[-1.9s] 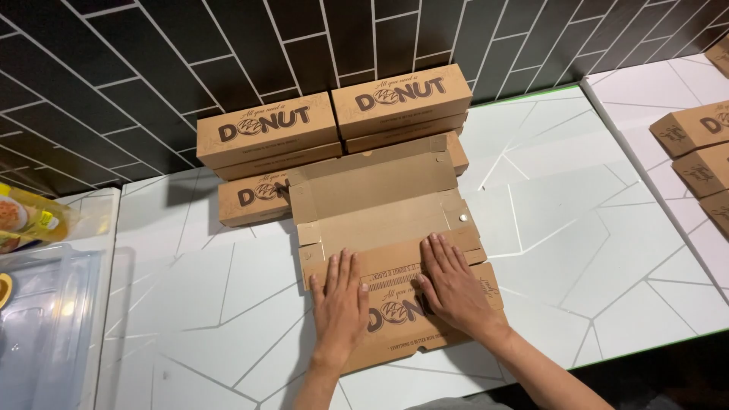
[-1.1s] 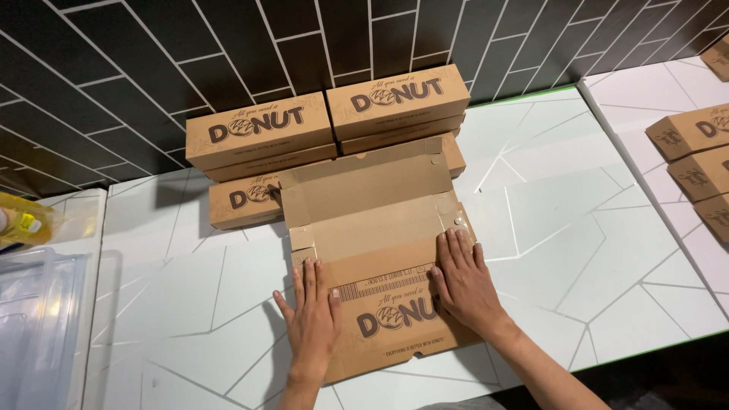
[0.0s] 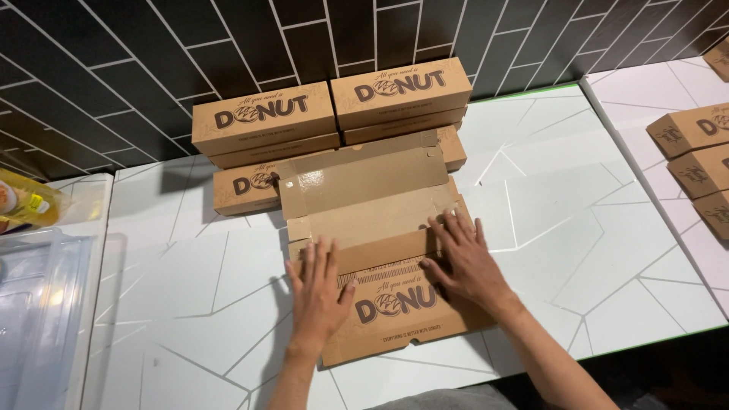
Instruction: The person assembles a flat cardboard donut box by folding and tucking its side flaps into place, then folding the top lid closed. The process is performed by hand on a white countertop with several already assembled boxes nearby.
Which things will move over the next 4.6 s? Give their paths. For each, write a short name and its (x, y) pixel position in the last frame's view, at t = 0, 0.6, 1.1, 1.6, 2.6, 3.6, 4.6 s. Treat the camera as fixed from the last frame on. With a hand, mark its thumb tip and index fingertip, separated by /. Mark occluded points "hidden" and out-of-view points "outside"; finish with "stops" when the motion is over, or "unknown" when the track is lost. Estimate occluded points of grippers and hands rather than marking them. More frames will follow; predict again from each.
unfolded brown cardboard donut box: (369, 207) (378, 225) (375, 214) (382, 231) (384, 230) (382, 231) (380, 234)
left hand: (357, 279)/(335, 240) (312, 292)/(315, 272) (320, 237)/(291, 213) (361, 254)/(358, 226) (372, 270)/(366, 237) (351, 263)/(340, 233) (362, 270)/(360, 238)
right hand: (421, 262)/(428, 214) (472, 259)/(477, 250) (435, 193)/(449, 164) (385, 258)/(380, 230) (405, 259)/(402, 226) (414, 256)/(416, 217) (411, 256)/(405, 222)

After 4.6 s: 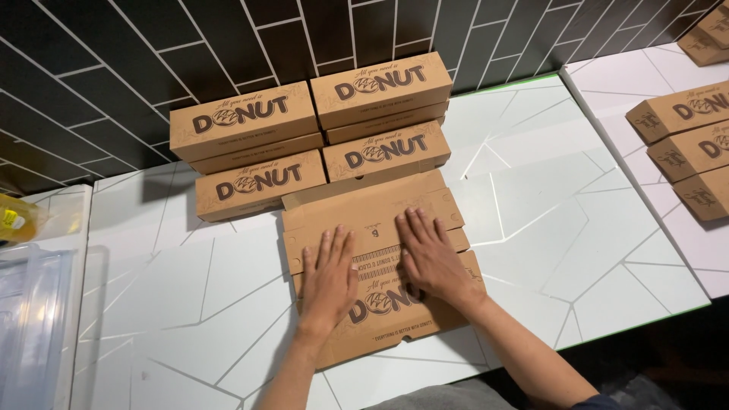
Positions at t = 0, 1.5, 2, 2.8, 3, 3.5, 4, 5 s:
unfolded brown cardboard donut box: (371, 230) (377, 262) (380, 252) (370, 261) stops
left hand: (354, 266)/(351, 235) (276, 299)/(302, 291) (395, 230)/(383, 200) (402, 212)/(398, 182) (401, 212)/(390, 172) (403, 214)/(402, 177) stops
right hand: (403, 250)/(395, 216) (481, 244)/(461, 244) (427, 172)/(429, 151) (409, 193)/(408, 173) (407, 199)/(402, 182) (408, 195)/(405, 182) (411, 196)/(409, 186) (414, 192)/(412, 188)

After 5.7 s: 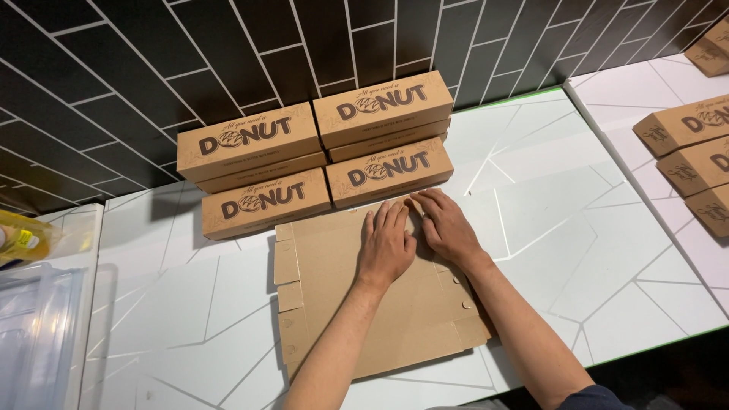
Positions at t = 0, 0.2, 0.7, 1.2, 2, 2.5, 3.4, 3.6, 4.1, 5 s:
left hand: (406, 237)/(407, 209) (406, 236)/(406, 204) (407, 236)/(408, 206) (405, 234)/(409, 209) (407, 242)/(401, 213) (401, 241)/(400, 195) (401, 246)/(409, 220) (397, 245)/(406, 230) (400, 247)/(406, 238) (401, 246)/(408, 231)
right hand: (426, 217)/(413, 197) (421, 220)/(411, 205) (420, 218)/(413, 211) (421, 216)/(413, 206) (444, 214)/(438, 204) (419, 220)/(409, 213) (419, 220)/(410, 226) (413, 229)/(401, 213) (412, 228)/(401, 211) (418, 216)/(418, 229)

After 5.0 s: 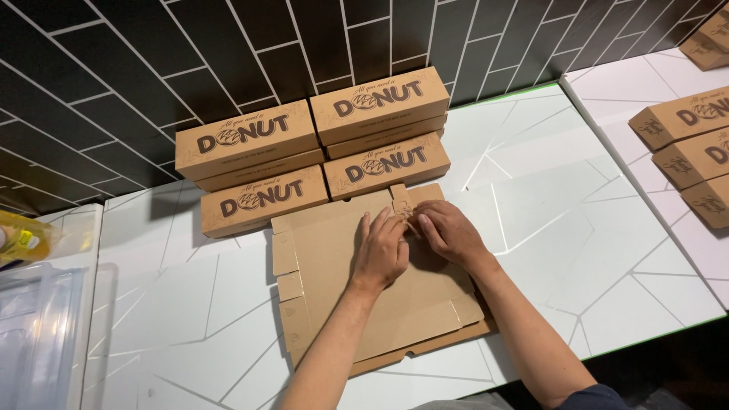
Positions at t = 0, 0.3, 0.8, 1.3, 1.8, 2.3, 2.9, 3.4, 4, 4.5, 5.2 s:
unfolded brown cardboard donut box: (367, 276) (367, 275) (366, 276) (368, 275) (371, 276) (365, 265) (352, 237) stops
left hand: (401, 245)/(408, 230) (398, 243)/(407, 216) (393, 241)/(395, 228) (386, 228)/(376, 203) (388, 193)/(409, 173) (404, 179)/(411, 173) (390, 218)/(398, 193) (394, 231)/(404, 209) (399, 238)/(401, 221) (398, 240)/(402, 230) (395, 238)/(396, 234)
right hand: (418, 215)/(417, 229) (415, 219)/(416, 231) (438, 207)/(441, 226) (433, 241)/(430, 223) (432, 244)/(424, 217) (430, 229)/(427, 203) (413, 218)/(418, 199) (407, 225)/(403, 215) (410, 227)/(403, 210) (413, 228)/(405, 215) (415, 238)/(406, 221)

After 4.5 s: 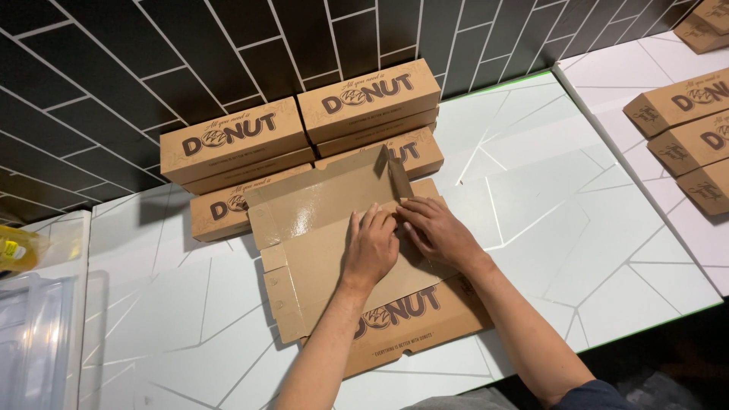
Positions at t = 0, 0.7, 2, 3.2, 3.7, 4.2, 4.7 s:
left hand: (390, 237)/(394, 227) (388, 236)/(389, 232) (400, 249)/(400, 226) (391, 249)/(397, 249) (389, 246)/(396, 243) (393, 246)/(395, 252) (394, 245)/(397, 251)
right hand: (405, 226)/(397, 213) (408, 235)/(398, 218) (422, 243)/(404, 217) (408, 243)/(396, 230) (414, 237)/(402, 226) (423, 239)/(403, 230) (429, 244)/(405, 223)

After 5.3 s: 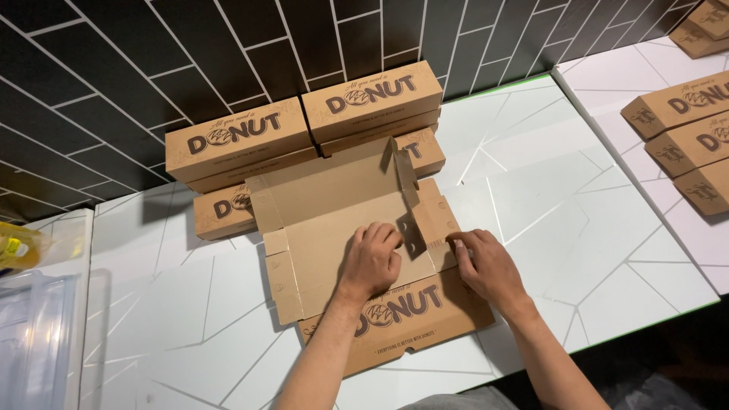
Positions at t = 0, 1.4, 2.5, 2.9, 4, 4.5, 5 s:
unfolded brown cardboard donut box: (344, 228) (353, 222) (343, 222) (357, 231) (392, 269) stops
left hand: (390, 253)/(397, 248) (408, 266)/(426, 256) (417, 272)/(414, 265) (374, 235)/(374, 228) (315, 234)/(286, 207) (326, 240)/(321, 221) (320, 242)/(319, 233)
right hand: (458, 243)/(451, 238) (442, 284)/(435, 275) (430, 280)/(431, 271) (442, 276)/(431, 248) (331, 249)/(326, 220) (333, 246)/(320, 215) (334, 245)/(318, 227)

